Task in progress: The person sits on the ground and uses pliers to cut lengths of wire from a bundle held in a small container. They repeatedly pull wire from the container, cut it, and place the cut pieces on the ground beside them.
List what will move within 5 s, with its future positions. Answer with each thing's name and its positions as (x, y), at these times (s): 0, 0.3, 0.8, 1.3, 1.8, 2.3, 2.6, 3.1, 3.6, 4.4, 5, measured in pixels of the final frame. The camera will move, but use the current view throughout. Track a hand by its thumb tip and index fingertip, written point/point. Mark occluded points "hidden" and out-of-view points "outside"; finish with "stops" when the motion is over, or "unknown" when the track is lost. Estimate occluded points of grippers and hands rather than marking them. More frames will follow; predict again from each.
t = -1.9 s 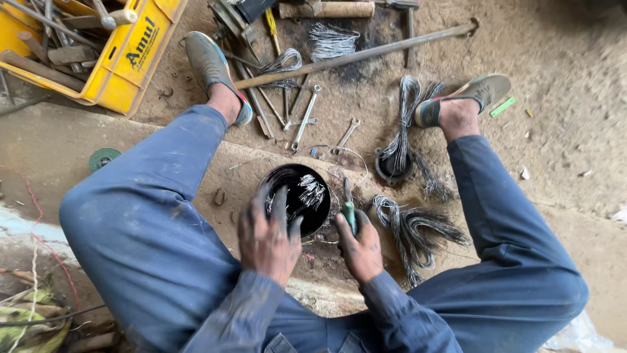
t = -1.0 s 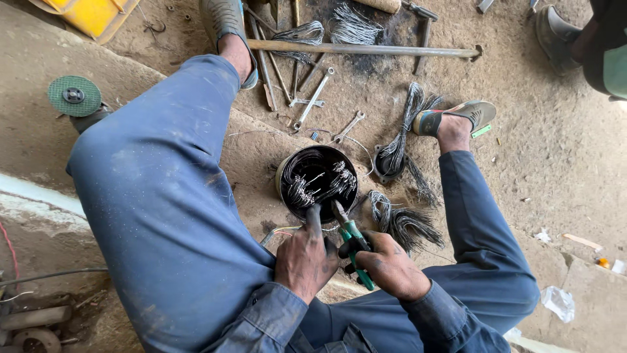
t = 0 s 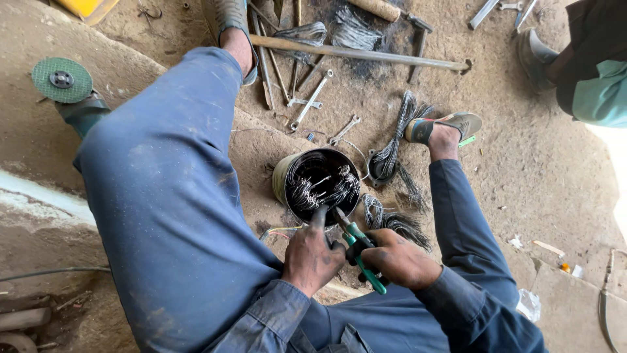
green-handled cutting pliers: (354, 236) (354, 229) (355, 223) (356, 235) (352, 234) (356, 238) (358, 234) (353, 230) (356, 238) (352, 231) (347, 233)
left hand: (339, 241)/(321, 202) (336, 241)/(324, 210) (336, 237)/(319, 206) (337, 233)/(326, 221) (338, 252)/(323, 200) (340, 243)/(321, 207) (342, 252)/(321, 209) (343, 254)/(318, 208) (335, 244)/(322, 209) (338, 250)/(322, 201) (339, 249)/(317, 208)
right hand: (364, 255)/(354, 258) (360, 247)/(362, 245) (350, 238)/(370, 247) (350, 252)/(358, 257) (365, 257)/(354, 258) (359, 254)/(362, 260) (357, 246)/(363, 251) (346, 245)/(366, 269) (357, 260)/(362, 249) (354, 248)/(360, 257) (353, 253)/(357, 249)

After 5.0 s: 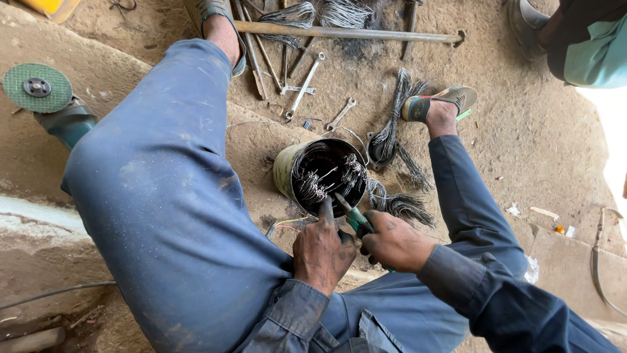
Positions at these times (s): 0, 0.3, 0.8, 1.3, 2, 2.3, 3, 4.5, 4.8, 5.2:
green-handled cutting pliers: (356, 219) (354, 217) (358, 221) (357, 214) (372, 256) (355, 261) (367, 237) (354, 151) (350, 130) (375, 203)
cylindrical metal container with wire windings: (321, 176) (321, 176) (321, 176) (321, 176) (321, 176) (321, 176) (321, 176) (287, 188) (315, 186) (315, 186)
left hand: (350, 237)/(323, 198) (339, 238)/(321, 200) (341, 238)/(328, 201) (342, 241)/(328, 202) (345, 236)/(324, 187) (325, 230)/(312, 200) (321, 203)/(315, 191) (249, 182)/(254, 154) (278, 212)/(262, 182) (304, 233)/(294, 208)
right hand: (365, 239)/(367, 234) (344, 234)/(366, 240) (358, 242)/(359, 225) (365, 229)/(355, 234) (375, 281)/(368, 255) (357, 286)/(352, 274) (343, 247)/(352, 248) (347, 156)/(342, 149) (345, 141)/(340, 136) (366, 235)/(363, 208)

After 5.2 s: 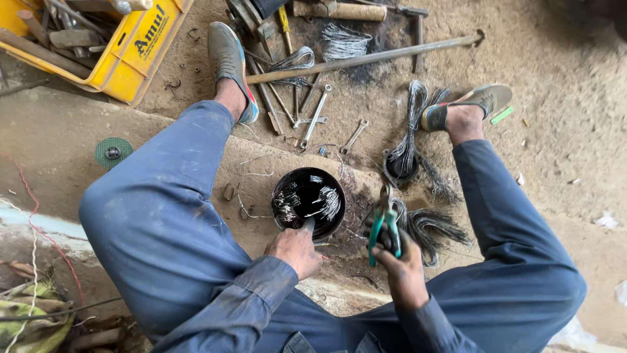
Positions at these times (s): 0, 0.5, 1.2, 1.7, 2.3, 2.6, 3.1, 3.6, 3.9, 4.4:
green-handled cutting pliers: (385, 218) (363, 253) (346, 247) (341, 246) (339, 245) (339, 242) (369, 282) (361, 279) (356, 277) (354, 265)
left hand: (315, 251)/(307, 227) (312, 246)/(309, 244) (323, 243)/(324, 236) (328, 246)/(319, 236) (322, 246)/(314, 232) (320, 243)/(310, 229) (319, 240)/(308, 235) (310, 239)/(309, 227) (311, 238)/(315, 241) (314, 235)/(308, 231)
right hand: (375, 251)/(375, 224) (374, 285)/(360, 266) (353, 238)/(344, 257) (344, 237)/(337, 256) (336, 246)/(343, 259) (333, 265)/(348, 272) (351, 305)/(354, 306) (352, 297)/(349, 291) (354, 305)/(358, 279) (363, 301)/(355, 284)

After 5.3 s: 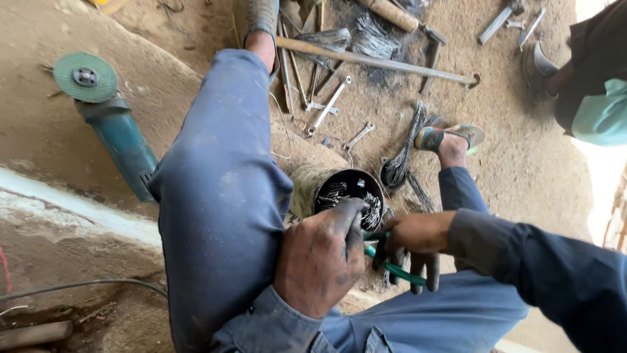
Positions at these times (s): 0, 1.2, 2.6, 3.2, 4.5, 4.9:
green-handled cutting pliers: (375, 251) (354, 257) (351, 265) (356, 257) (336, 256) (348, 271)
left hand: (357, 223)/(359, 207) (319, 274)/(319, 241) (323, 254)/(326, 221) (323, 260)/(320, 211) (326, 252)/(319, 229) (316, 251)/(314, 221)
right hand: (392, 254)/(377, 258) (366, 282)/(341, 273) (358, 299)/(353, 285) (362, 269)/(343, 276) (325, 266)/(335, 288) (357, 306)/(342, 303)

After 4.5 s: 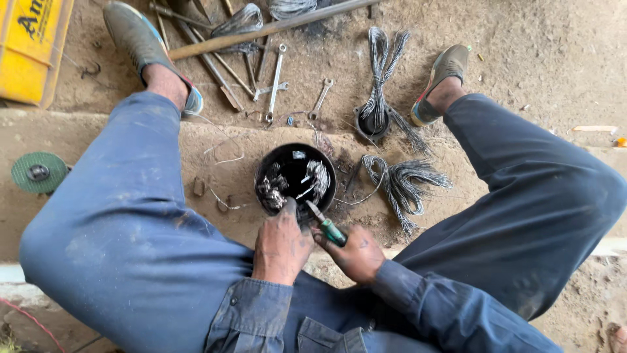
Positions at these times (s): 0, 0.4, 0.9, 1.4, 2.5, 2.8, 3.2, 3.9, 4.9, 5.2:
green-handled cutting pliers: (327, 227) (339, 237) (328, 227) (328, 222) (350, 217) (351, 214) (363, 213) (363, 211) (361, 214) (353, 217)
cylindrical metal container with wire windings: (295, 181) (295, 181) (295, 181) (295, 181) (295, 181) (300, 176) (314, 178) (296, 187) stops
left hand: (309, 229)/(296, 210) (302, 231)/(293, 203) (308, 232)/(295, 214) (304, 234)/(294, 205) (291, 218)/(277, 214) (274, 198)/(254, 160) (303, 214)/(311, 154) (309, 185)/(305, 166) (308, 235)/(298, 226) (304, 227)/(296, 227)
right hand: (317, 240)/(337, 255) (355, 268)/(344, 268) (340, 240)/(330, 249) (335, 249)/(339, 233) (340, 235)/(340, 229) (340, 232)/(341, 230) (346, 230)/(345, 230) (345, 228)/(341, 228) (343, 233)/(337, 228) (342, 239)/(339, 224)

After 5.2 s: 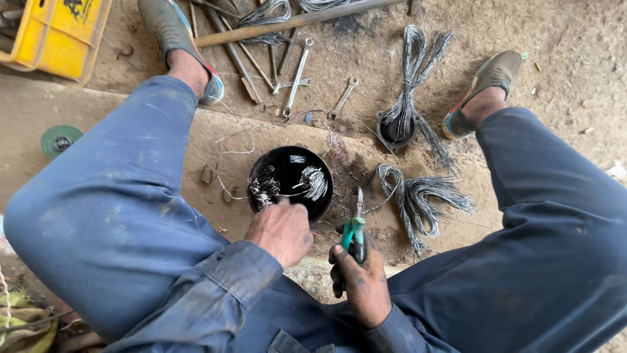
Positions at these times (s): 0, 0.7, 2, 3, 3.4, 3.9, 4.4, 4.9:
green-handled cutting pliers: (356, 227) (346, 229) (325, 236) (317, 224) (321, 226) (321, 229) (322, 223) (327, 243)
left hand: (301, 229)/(294, 228) (302, 221)/(296, 221) (286, 210)/(289, 192) (288, 209)/(287, 204) (295, 213)/(289, 204) (290, 208)/(291, 200) (291, 215)/(291, 204) (290, 207)/(291, 201)
right hand: (338, 249)/(340, 232) (330, 251)/(329, 233) (331, 265)/(325, 232) (326, 250)/(322, 237) (308, 230)/(320, 254) (313, 245)/(322, 250) (334, 249)/(335, 251) (332, 269)/(335, 264)

